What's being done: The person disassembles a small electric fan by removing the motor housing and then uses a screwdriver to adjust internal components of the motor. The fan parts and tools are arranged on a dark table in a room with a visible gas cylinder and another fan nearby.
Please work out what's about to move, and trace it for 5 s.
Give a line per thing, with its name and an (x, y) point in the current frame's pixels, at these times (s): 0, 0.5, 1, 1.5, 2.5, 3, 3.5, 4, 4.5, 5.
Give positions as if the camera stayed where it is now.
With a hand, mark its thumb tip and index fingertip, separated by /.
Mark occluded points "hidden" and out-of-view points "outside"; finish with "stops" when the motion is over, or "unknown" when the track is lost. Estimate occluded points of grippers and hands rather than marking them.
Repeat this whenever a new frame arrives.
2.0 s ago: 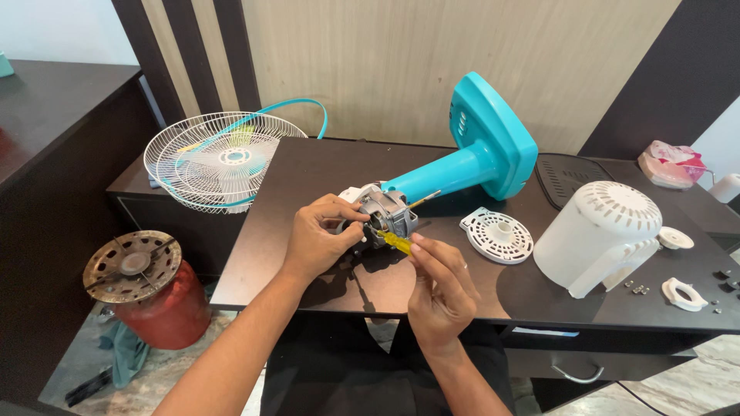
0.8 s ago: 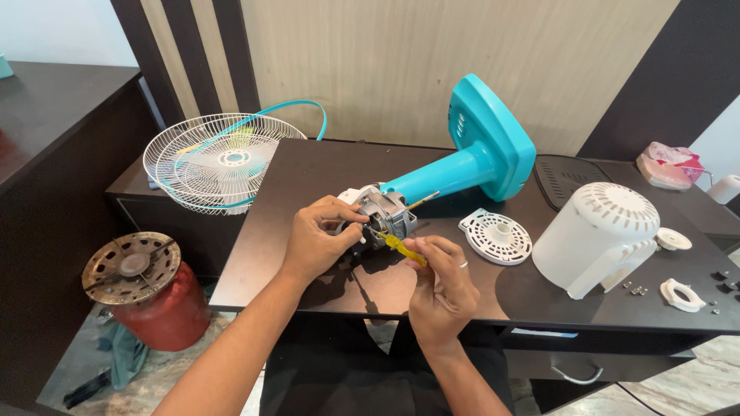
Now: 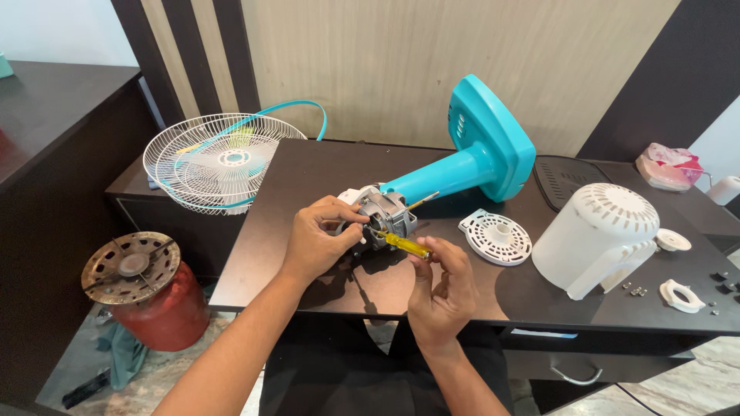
yellow-handled screwdriver: (401, 243) (400, 245) (395, 245) (400, 244) (399, 242) (395, 244) (399, 247) (403, 248) (390, 251) (416, 237)
right hand: (412, 255)/(425, 240) (406, 260)/(419, 243) (410, 261)/(412, 249) (418, 257)/(423, 239) (415, 256)/(420, 242) (407, 259)/(414, 245) (402, 259)/(412, 241) (408, 250)/(413, 247) (401, 256)/(392, 241) (389, 230)/(389, 239)

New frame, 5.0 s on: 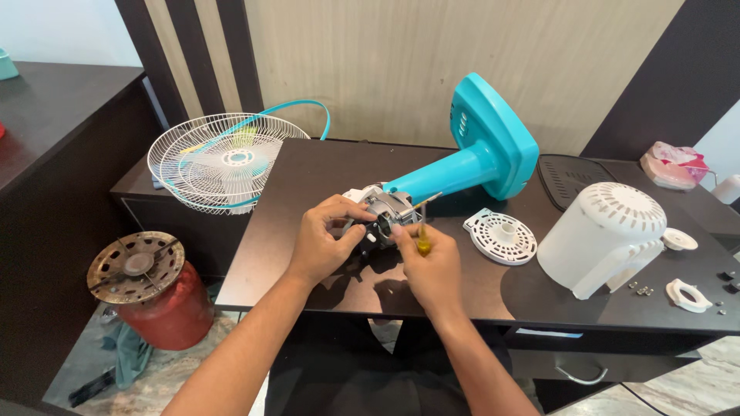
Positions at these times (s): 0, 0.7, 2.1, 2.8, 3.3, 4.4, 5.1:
yellow-handled screwdriver: (423, 237) (390, 221) (379, 228) (396, 236) (417, 278) (398, 271) (395, 272)
right hand: (397, 229)/(396, 239) (377, 223)/(380, 229) (371, 233)/(377, 217) (380, 239)/(389, 213) (412, 276)/(405, 266) (403, 269)/(394, 270) (392, 272)/(393, 262)

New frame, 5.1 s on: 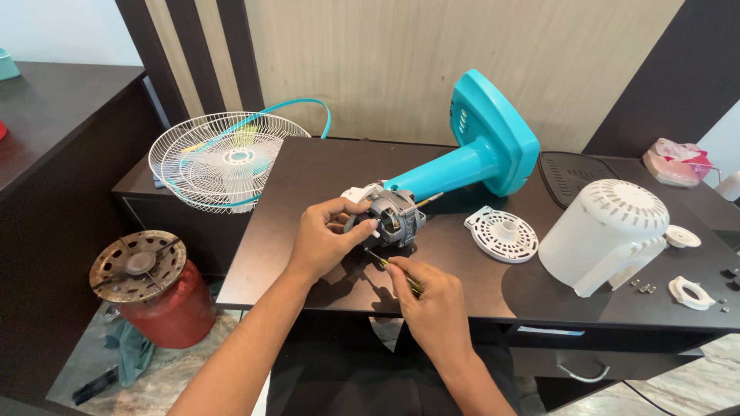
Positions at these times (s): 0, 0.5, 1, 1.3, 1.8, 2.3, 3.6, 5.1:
right hand: (390, 270)/(391, 260) (391, 278)/(381, 261) (389, 270)/(398, 252) (394, 269)/(400, 257) (397, 266)/(401, 257) (395, 270)/(396, 258) (402, 284)/(422, 277) (417, 286)/(426, 273)

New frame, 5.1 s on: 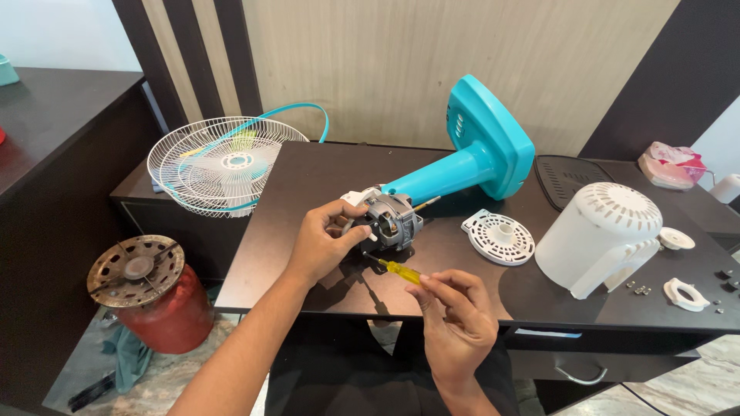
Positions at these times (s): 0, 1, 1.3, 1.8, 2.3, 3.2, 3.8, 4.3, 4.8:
yellow-handled screwdriver: (400, 270) (401, 269) (396, 272) (399, 271) (396, 269) (396, 271) (435, 254) (382, 267) (385, 268)
right hand: (414, 288)/(423, 275) (418, 284)/(425, 273) (407, 289)/(416, 278) (406, 289)/(413, 278) (410, 286)/(412, 271) (405, 282)/(411, 267) (402, 237)/(403, 233) (357, 261)/(370, 257) (364, 261)/(368, 253)

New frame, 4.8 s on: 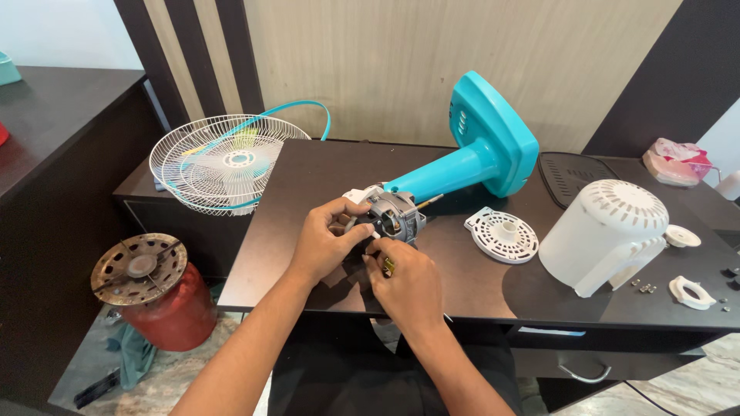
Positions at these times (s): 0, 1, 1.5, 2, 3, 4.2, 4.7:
yellow-handled screwdriver: (387, 266) (442, 268) (495, 263) (496, 263) (433, 246) (418, 246) (414, 245)
right hand: (366, 259)/(371, 251) (423, 255)/(421, 243) (467, 257)/(474, 252) (470, 256)/(480, 244) (441, 241)/(442, 236) (421, 242)/(422, 244) (409, 250)/(417, 238)

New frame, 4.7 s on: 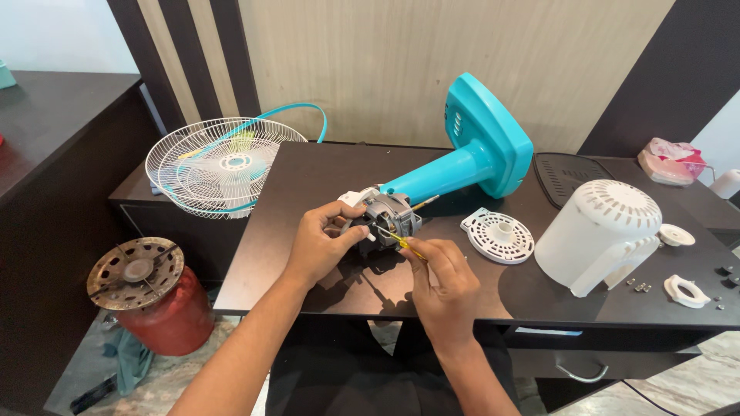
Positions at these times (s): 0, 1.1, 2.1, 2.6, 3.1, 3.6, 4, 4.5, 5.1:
right hand: (404, 251)/(412, 240) (419, 258)/(441, 242) (429, 260)/(440, 251) (435, 257)/(442, 245) (436, 256)/(446, 247) (430, 260)/(446, 247) (429, 261)/(447, 254) (435, 258)/(445, 248) (435, 256)/(446, 242)

